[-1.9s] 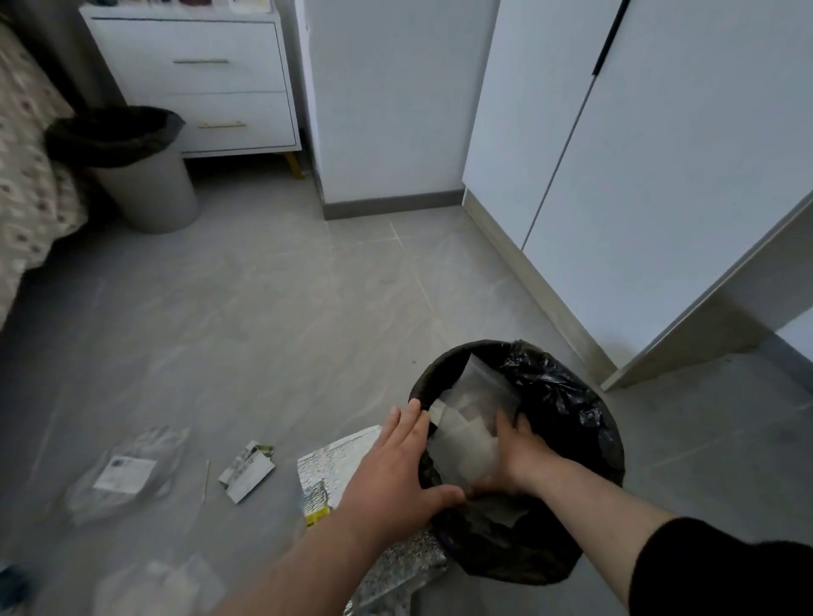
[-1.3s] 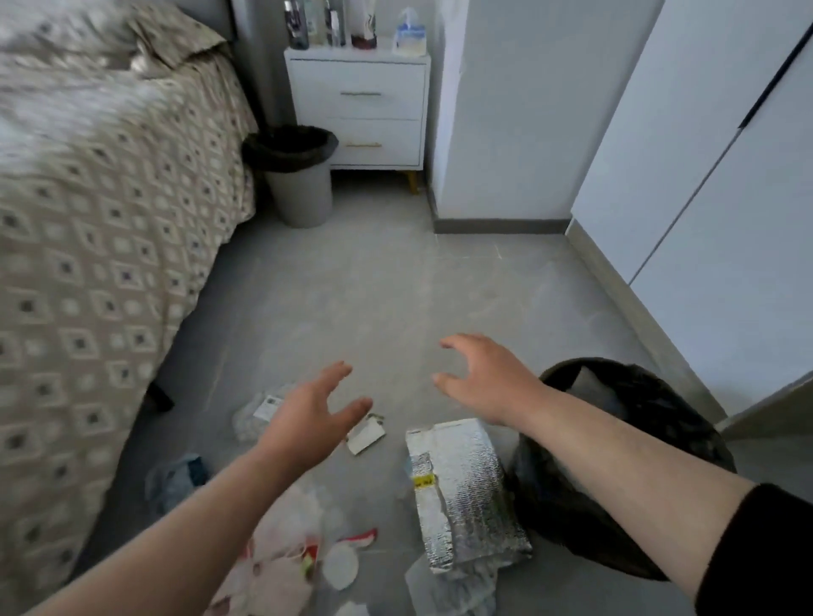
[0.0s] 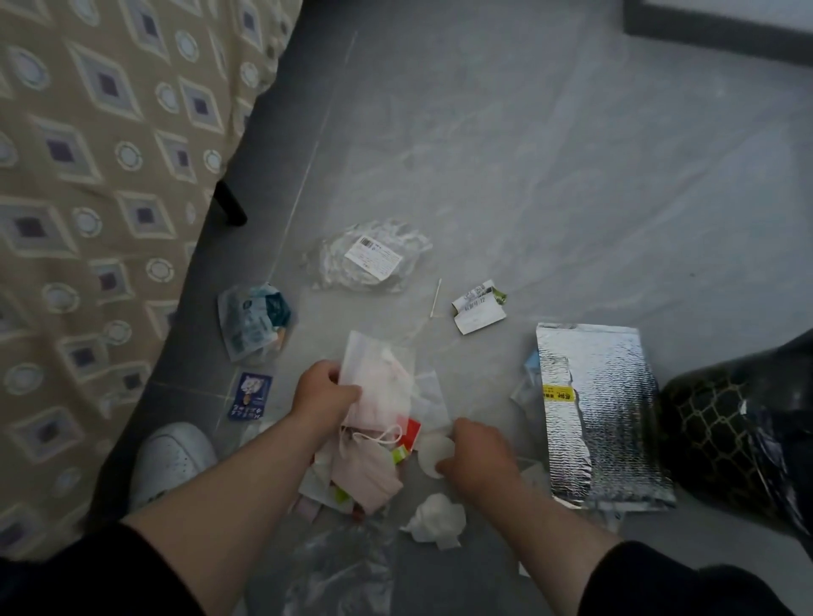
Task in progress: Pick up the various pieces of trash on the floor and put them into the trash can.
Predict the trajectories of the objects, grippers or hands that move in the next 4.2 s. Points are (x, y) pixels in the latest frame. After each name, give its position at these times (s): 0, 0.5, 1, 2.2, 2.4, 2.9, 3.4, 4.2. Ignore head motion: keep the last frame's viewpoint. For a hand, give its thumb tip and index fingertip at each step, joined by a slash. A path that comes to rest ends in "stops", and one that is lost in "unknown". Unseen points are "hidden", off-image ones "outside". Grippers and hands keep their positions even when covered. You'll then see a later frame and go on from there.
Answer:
frosted plastic pouch: (377, 378) (358, 337) (515, 253) outside outside outside outside outside
white round pad with orange wrapper: (434, 453) (465, 417) (746, 337) outside outside outside outside hidden
left hand: (358, 391)/(353, 377) (348, 348)/(351, 336) (469, 304)/(490, 289) outside outside outside outside/(781, 304) (330, 408)/(285, 394)
right hand: (441, 458)/(454, 435) (463, 429)/(476, 431) (722, 357)/(772, 370) outside outside outside outside (401, 434)/(415, 394)

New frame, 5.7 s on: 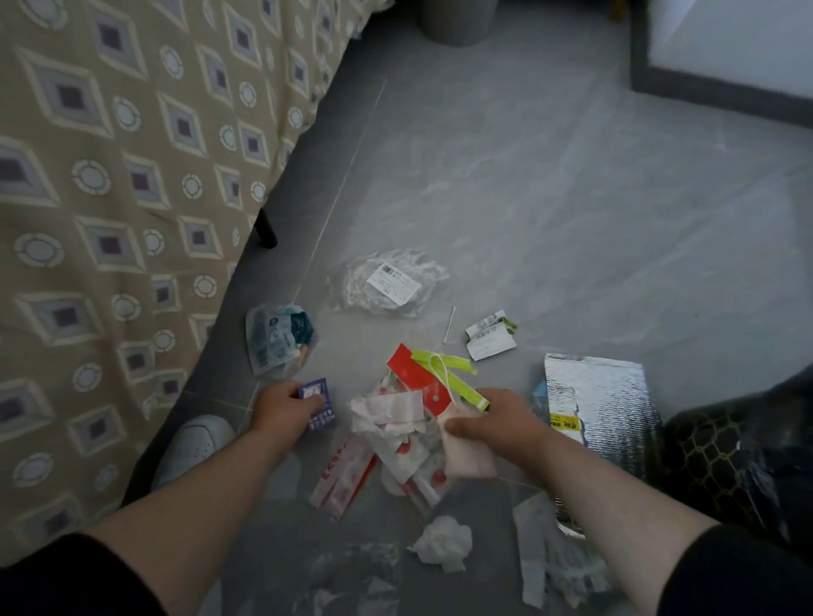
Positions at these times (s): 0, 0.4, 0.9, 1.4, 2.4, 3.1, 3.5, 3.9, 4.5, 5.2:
bundle of pink mask and red and green wrappers: (432, 413) (528, 396) outside outside outside (801, 465) outside outside stops
small dark blue sachet: (316, 404) (360, 358) (564, 299) outside outside hidden hidden hidden hidden hidden
red and pink wrapper with clear bag: (346, 472) (346, 472) (346, 472) (346, 472) (346, 472) (346, 472) (346, 472) (346, 472) (346, 472) (422, 412)
left hand: (321, 401)/(318, 399) (360, 345)/(355, 358) (536, 274)/(533, 294) outside outside outside outside outside (381, 390)/(355, 378) (405, 413)/(379, 396)
right hand: (447, 427)/(450, 417) (534, 403)/(543, 388) outside outside outside (774, 498)/outside outside outside (489, 430)/(493, 405) (439, 545)/(450, 512)

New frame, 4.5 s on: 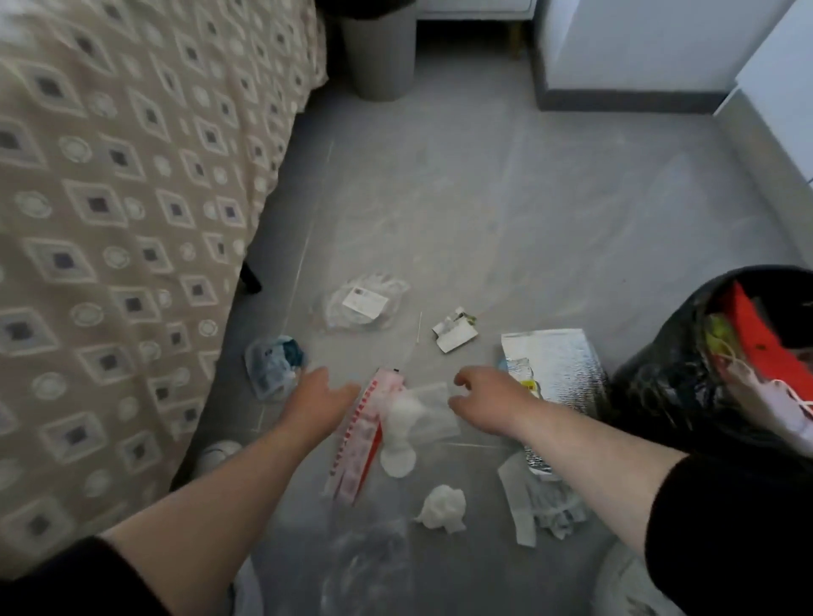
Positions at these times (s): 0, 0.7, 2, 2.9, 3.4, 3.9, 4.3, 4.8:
red and pink wrapper with clear bag: (371, 425) (393, 405) (657, 275) outside outside (727, 366) (803, 383) (803, 383)
crumpled white tissue ball: (442, 508) (433, 495) outside outside outside outside outside outside
left hand: (361, 383)/(341, 381) (392, 407)/(368, 398) (624, 287)/(643, 273) outside (791, 414)/(731, 281) (780, 413)/(725, 283) (812, 365)/(744, 251) (412, 381)/(401, 393)
right hand: (450, 396)/(455, 379) (437, 509)/(443, 483) (766, 303)/(773, 275) outside (773, 363)/(775, 331) (674, 402)/(709, 348) (741, 300)/(771, 270) (513, 352)/(513, 298)

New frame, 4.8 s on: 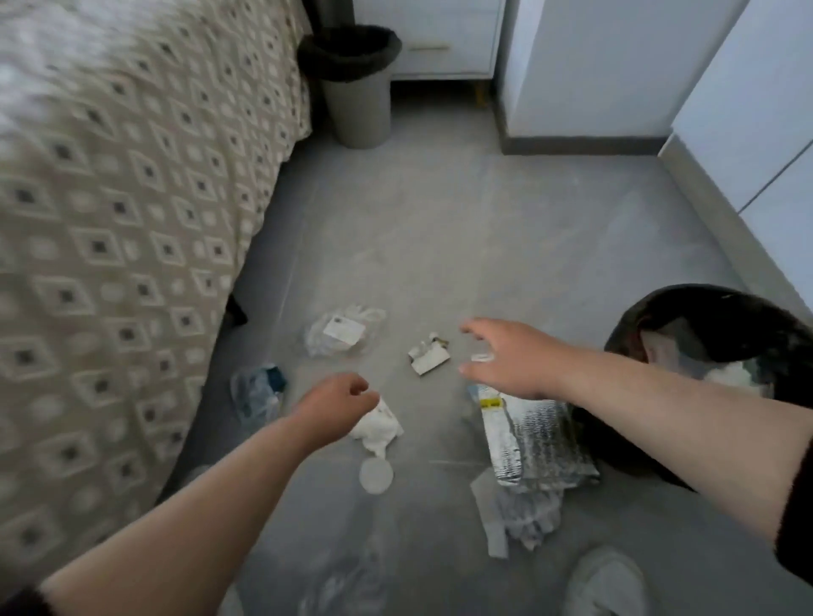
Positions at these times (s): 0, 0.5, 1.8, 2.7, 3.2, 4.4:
large clear plastic bag: (346, 584) (339, 578) (350, 446) (715, 292) outside (711, 383)
flat white tissue: (377, 427) (377, 427) (388, 392) (702, 253) outside (667, 359)
left hand: (375, 397)/(366, 409) (347, 585)/(336, 543) (332, 437)/(327, 429) (597, 281)/(600, 272) (747, 319)/(734, 321) (728, 418)/(674, 307)
right hand: (458, 366)/(461, 320) (387, 470)/(387, 428) (383, 401)/(388, 395) (717, 264)/(734, 260) outside (635, 401)/(679, 359)

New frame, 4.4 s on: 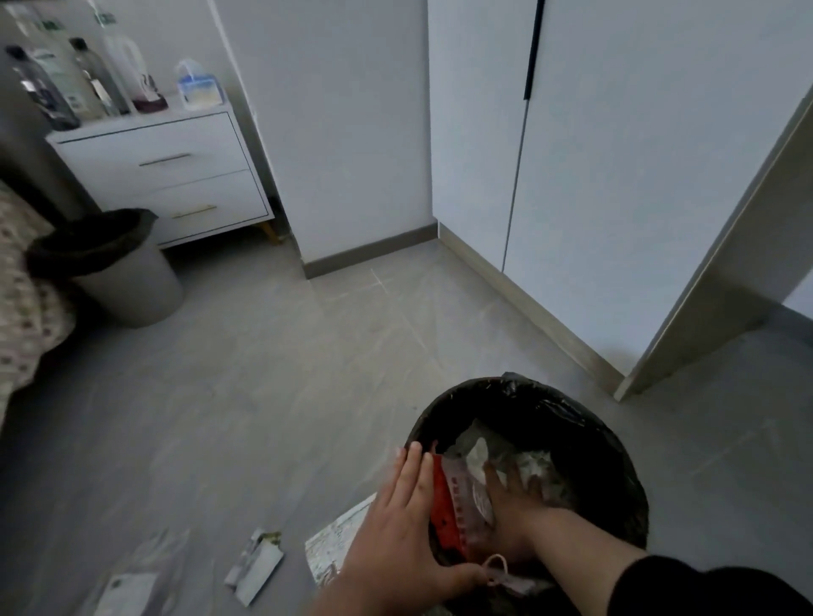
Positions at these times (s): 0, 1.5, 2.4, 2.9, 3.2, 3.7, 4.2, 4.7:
large clear plastic bag: (514, 480) (544, 499) (544, 499) (544, 499) hidden hidden hidden hidden
flat white tissue: (480, 460) (468, 449) (468, 449) hidden hidden hidden hidden hidden
small white paper strip: hidden outside outside outside (345, 488) (482, 479) hidden hidden
silver foil insulated bag: (340, 544) (355, 613) (304, 578) (353, 471) (520, 408) (571, 436) (519, 455) (484, 476)
left hand: (498, 579)/(428, 437) outside outside outside/(176, 606) (350, 485)/(348, 480) (473, 472)/(467, 469) (468, 544)/(422, 434) (483, 569)/(424, 438)
right hand: (458, 540)/(490, 455) outside/(377, 548) (351, 548)/(334, 503) (413, 443)/(393, 376) (608, 370)/(573, 296) (638, 414)/(609, 347) (531, 448)/(518, 393) (495, 528)/(481, 482)

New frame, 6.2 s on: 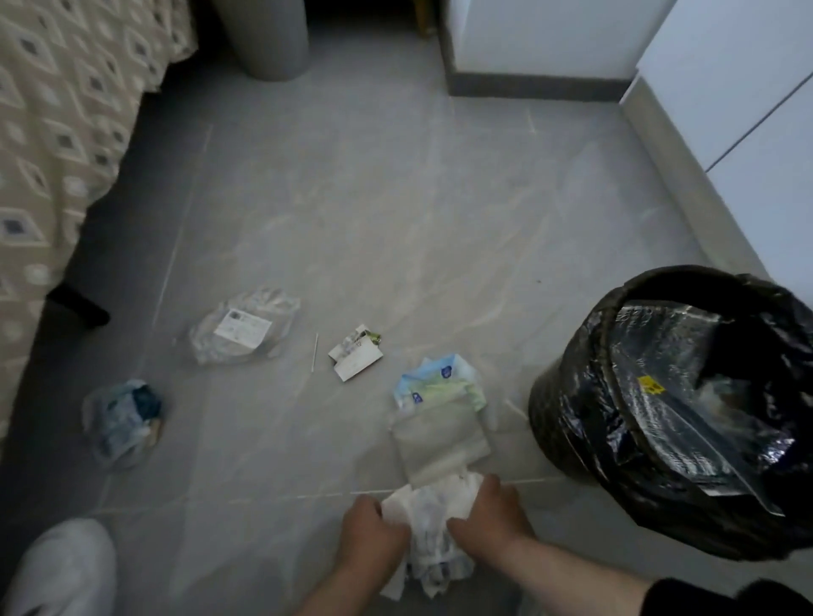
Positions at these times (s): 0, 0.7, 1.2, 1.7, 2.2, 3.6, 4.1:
crumpled white printed wrapper: (432, 527) (386, 529) (328, 510) (435, 399) outside (633, 419) hidden
translucent square plastic pouch: (440, 438) (436, 435) (423, 419) (644, 257) outside (645, 395) (712, 431)
left hand: (409, 527)/(395, 517) (363, 513)/(362, 492) (287, 515)/(305, 492) (375, 408)/(380, 372) (773, 356)/(786, 325) (706, 475)/(644, 311) (630, 512)/(572, 345)
right hand: (445, 516)/(479, 488) (448, 434)/(483, 431) (449, 426)/(437, 416) (655, 282)/(645, 286) outside (614, 411)/(657, 349) (676, 331)/(660, 327)

